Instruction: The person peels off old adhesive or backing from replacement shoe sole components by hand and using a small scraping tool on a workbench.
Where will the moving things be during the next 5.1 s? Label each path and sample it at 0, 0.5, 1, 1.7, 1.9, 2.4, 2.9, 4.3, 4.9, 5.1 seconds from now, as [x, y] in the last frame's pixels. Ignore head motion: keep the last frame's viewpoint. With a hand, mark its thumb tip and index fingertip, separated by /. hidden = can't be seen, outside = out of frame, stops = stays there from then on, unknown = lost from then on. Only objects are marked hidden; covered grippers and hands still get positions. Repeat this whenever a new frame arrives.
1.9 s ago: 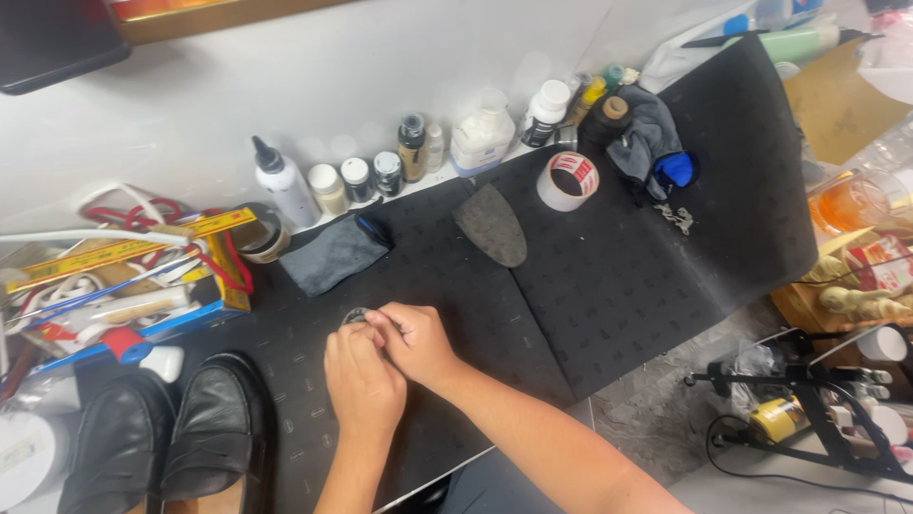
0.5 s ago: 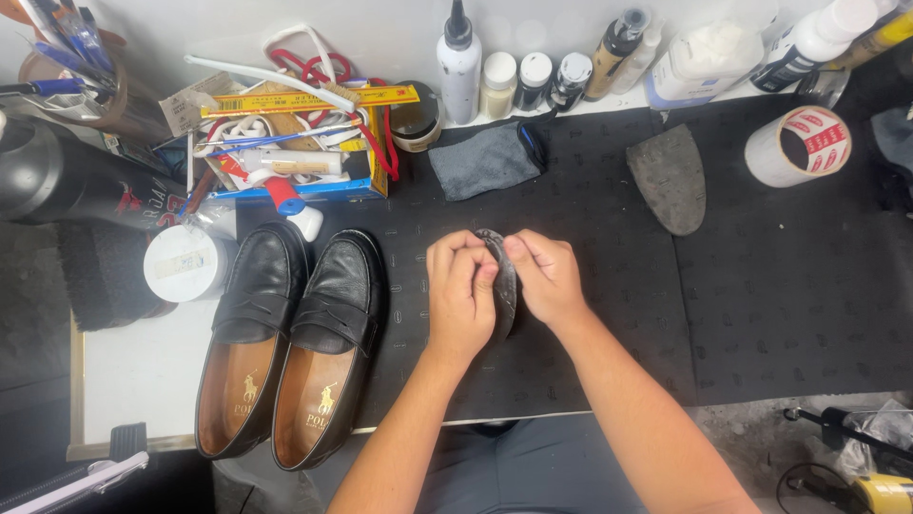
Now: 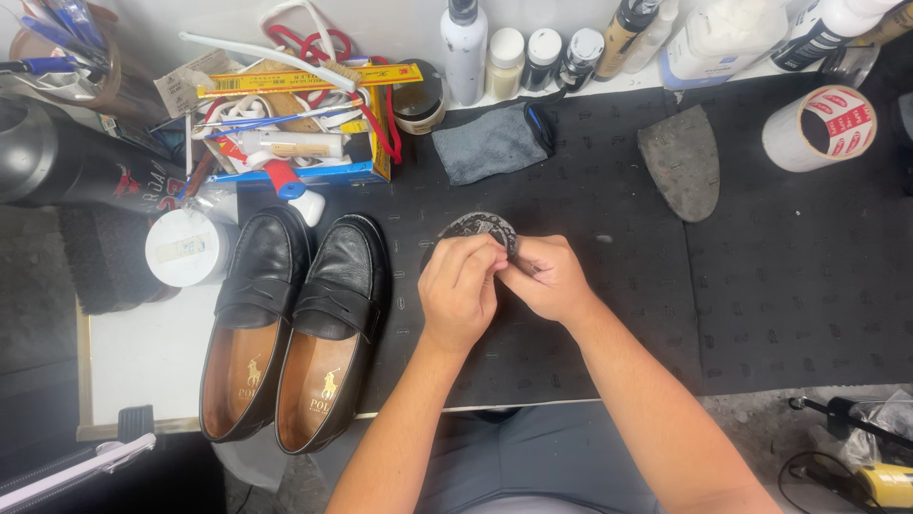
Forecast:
black rubber sole piece with adhesive flecks: [479, 233] [499, 238] [495, 238] [468, 248] [468, 249] [477, 250] [484, 235] [468, 210] [501, 290] [500, 293]
left hand: [499, 253]/[496, 253] [504, 251]/[503, 249] [496, 263]/[499, 257] [491, 282]/[493, 275] [492, 281]/[492, 278] [503, 288]/[490, 259] [492, 266]/[490, 255] [494, 236]/[481, 233] [489, 261]/[491, 233] [492, 258]/[486, 243]
right hand: [499, 266]/[492, 257] [520, 233]/[524, 253] [511, 235]/[502, 242] [508, 232]/[507, 242] [506, 234]/[507, 242] [532, 228]/[542, 195] [495, 231]/[491, 247] [496, 258]/[490, 231] [506, 253]/[491, 241] [505, 254]/[487, 249]

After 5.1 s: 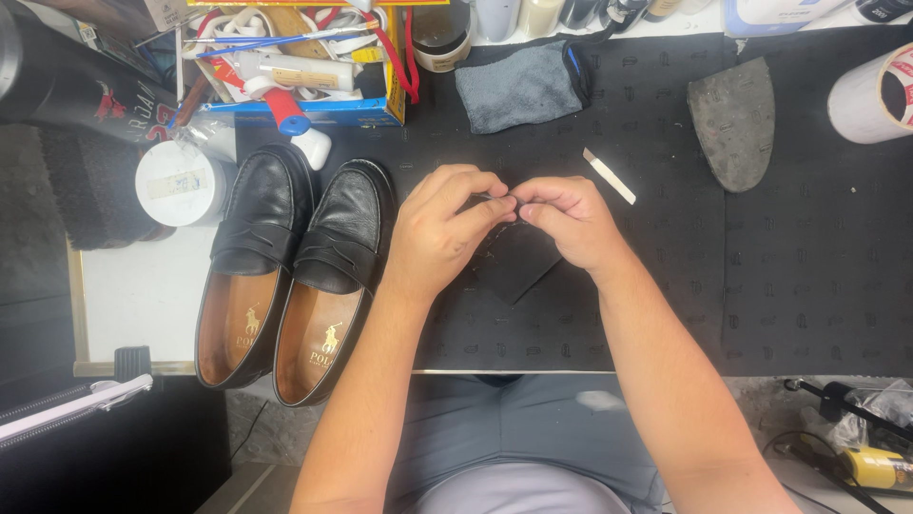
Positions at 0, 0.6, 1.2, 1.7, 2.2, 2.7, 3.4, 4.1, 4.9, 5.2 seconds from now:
black rubber sole piece with adhesive flecks: [516, 257] [519, 265] [511, 255] [518, 264] [511, 260] [512, 261] [503, 239] [516, 240] [540, 265] [530, 262]
left hand: [512, 217]/[508, 200] [498, 183]/[488, 182] [498, 221]/[482, 181] [497, 201]/[486, 192] [493, 222]/[493, 189] [494, 194]/[485, 190] [454, 161]/[453, 154] [490, 220]/[495, 194] [508, 248]/[512, 214] [494, 240]/[505, 219]
right hand: [524, 213]/[504, 206] [509, 230]/[513, 227] [518, 216]/[505, 214] [507, 223]/[499, 212] [509, 226]/[497, 207] [509, 218]/[500, 207] [519, 208]/[506, 204] [529, 200]/[514, 194] [537, 195]/[526, 190] [530, 206]/[514, 203]

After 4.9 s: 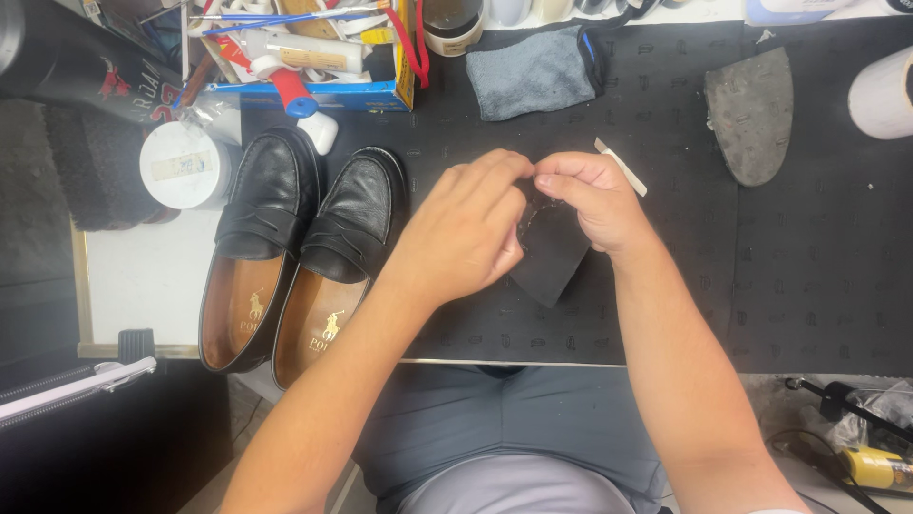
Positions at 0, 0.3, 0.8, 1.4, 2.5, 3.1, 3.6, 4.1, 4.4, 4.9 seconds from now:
black rubber sole piece with adhesive flecks: [546, 250] [535, 246] [550, 258] [551, 261] [544, 260] [546, 264] [519, 231] [530, 239] [535, 239] [525, 238]
gray sole piece with adhesive patches: [750, 114] [750, 114] [750, 114] [750, 114] [750, 114] [750, 114] [750, 114] [779, 105] [706, 121] [747, 112]
left hand: [514, 230]/[520, 195] [500, 222]/[512, 200] [515, 215]/[514, 206] [511, 252]/[511, 218] [508, 234]/[508, 225] [510, 239]/[510, 234] [494, 228]/[459, 183] [489, 220]/[481, 199] [494, 220]/[484, 199] [475, 231]/[467, 206]
right hand: [545, 179]/[534, 173] [537, 190]/[521, 187] [544, 197]/[527, 187] [544, 198]/[530, 189] [541, 202]/[526, 196] [536, 207]/[521, 206] [533, 204]/[529, 179] [809, 140]/[810, 125] [750, 153]/[746, 140] [785, 140]/[779, 120]

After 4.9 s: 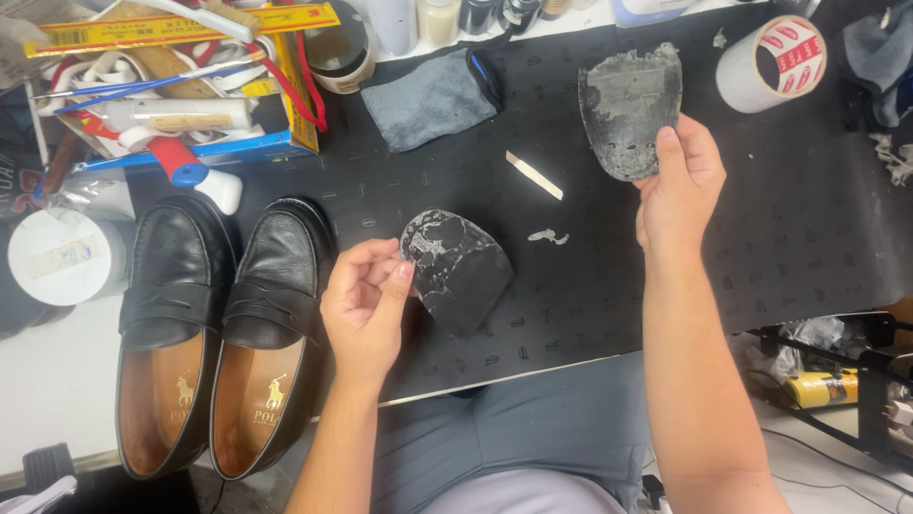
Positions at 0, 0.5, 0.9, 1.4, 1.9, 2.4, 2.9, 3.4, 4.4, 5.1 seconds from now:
black rubber sole piece with adhesive flecks: [456, 268] [442, 287] [436, 232] [440, 230] [436, 233] [436, 233] [429, 258] [425, 231] [432, 266] [458, 278]
gray sole piece with adhesive patches: [631, 111] [602, 122] stops
left hand: [406, 272]/[392, 248] [402, 259]/[400, 240] [449, 255]/[427, 228] [433, 240]/[423, 236] [421, 229]/[409, 223] [432, 243]/[425, 230] [370, 218]/[360, 215] [433, 245]/[422, 227] [353, 202]/[355, 202] [434, 247]/[422, 228]
right hand: [667, 131]/[659, 115] [469, 267]/[453, 262] [474, 240]/[456, 229] [464, 242]/[447, 234] [456, 246]/[440, 238] [461, 243]/[448, 233] [461, 251]/[449, 247] [466, 246]/[451, 235] [469, 250]/[452, 248] [462, 250]/[443, 237]

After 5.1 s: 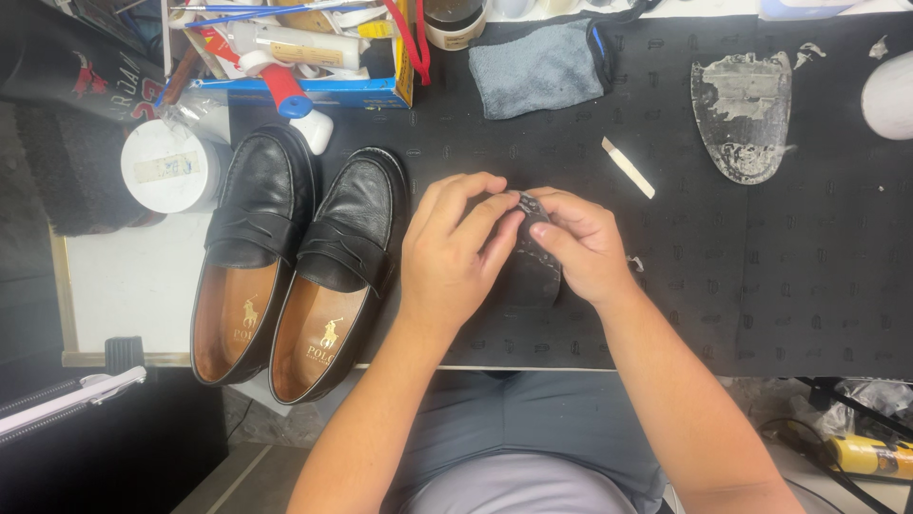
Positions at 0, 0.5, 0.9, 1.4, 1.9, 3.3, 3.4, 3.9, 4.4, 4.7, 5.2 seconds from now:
black rubber sole piece with adhesive flecks: [531, 257] [526, 251] [510, 261] [529, 275] [528, 283] [537, 292] [537, 292] [539, 293] [534, 289] [535, 291] [525, 290]
left hand: [517, 220]/[511, 197] [509, 217]/[502, 202] [452, 186]/[444, 182] [510, 231]/[510, 219] [505, 238]/[506, 220] [503, 243]/[499, 230] [503, 246]/[499, 231] [506, 233]/[501, 216] [508, 241]/[508, 230] [512, 237]/[511, 221] [510, 206]/[499, 192]
right hand: [538, 229]/[521, 211] [531, 238]/[516, 223] [529, 241]/[513, 232] [530, 246]/[508, 216] [526, 250]/[504, 223] [539, 254]/[515, 235] [539, 254]/[514, 241] [547, 254]/[512, 234] [545, 250]/[509, 225] [542, 254]/[510, 236] [538, 262]/[506, 248]

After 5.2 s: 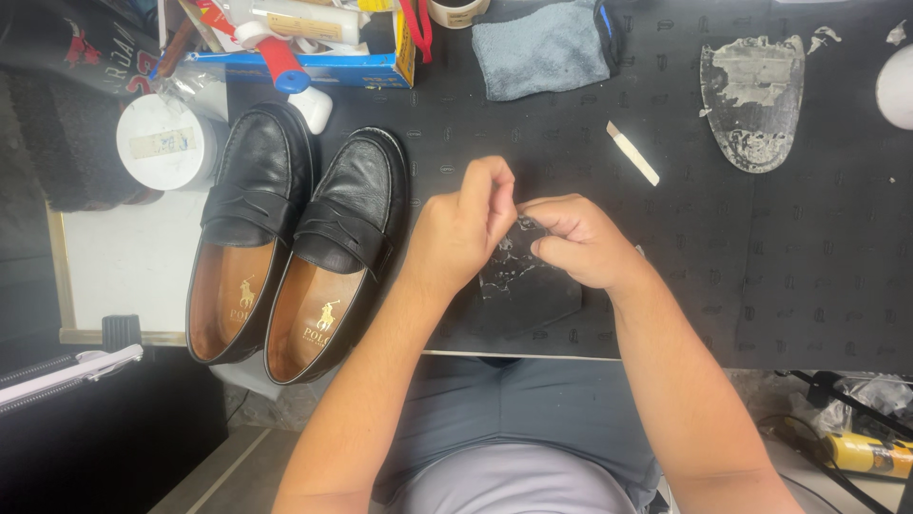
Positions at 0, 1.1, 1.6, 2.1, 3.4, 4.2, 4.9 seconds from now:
black rubber sole piece with adhesive flecks: [525, 278] [527, 280] [487, 165] [497, 155] [504, 160] [515, 140] [499, 150]
left hand: [512, 192]/[501, 177] [520, 196]/[512, 187] [530, 207]/[522, 180] [536, 205]/[530, 192] [520, 231]/[538, 205] [519, 253]/[519, 238] [529, 220]/[526, 204]
right hand: [539, 249]/[507, 235] [536, 251]/[513, 241] [521, 231]/[512, 183] [521, 229]/[523, 213] [557, 187]/[543, 201] [572, 173]/[551, 182] [562, 182]/[543, 192]

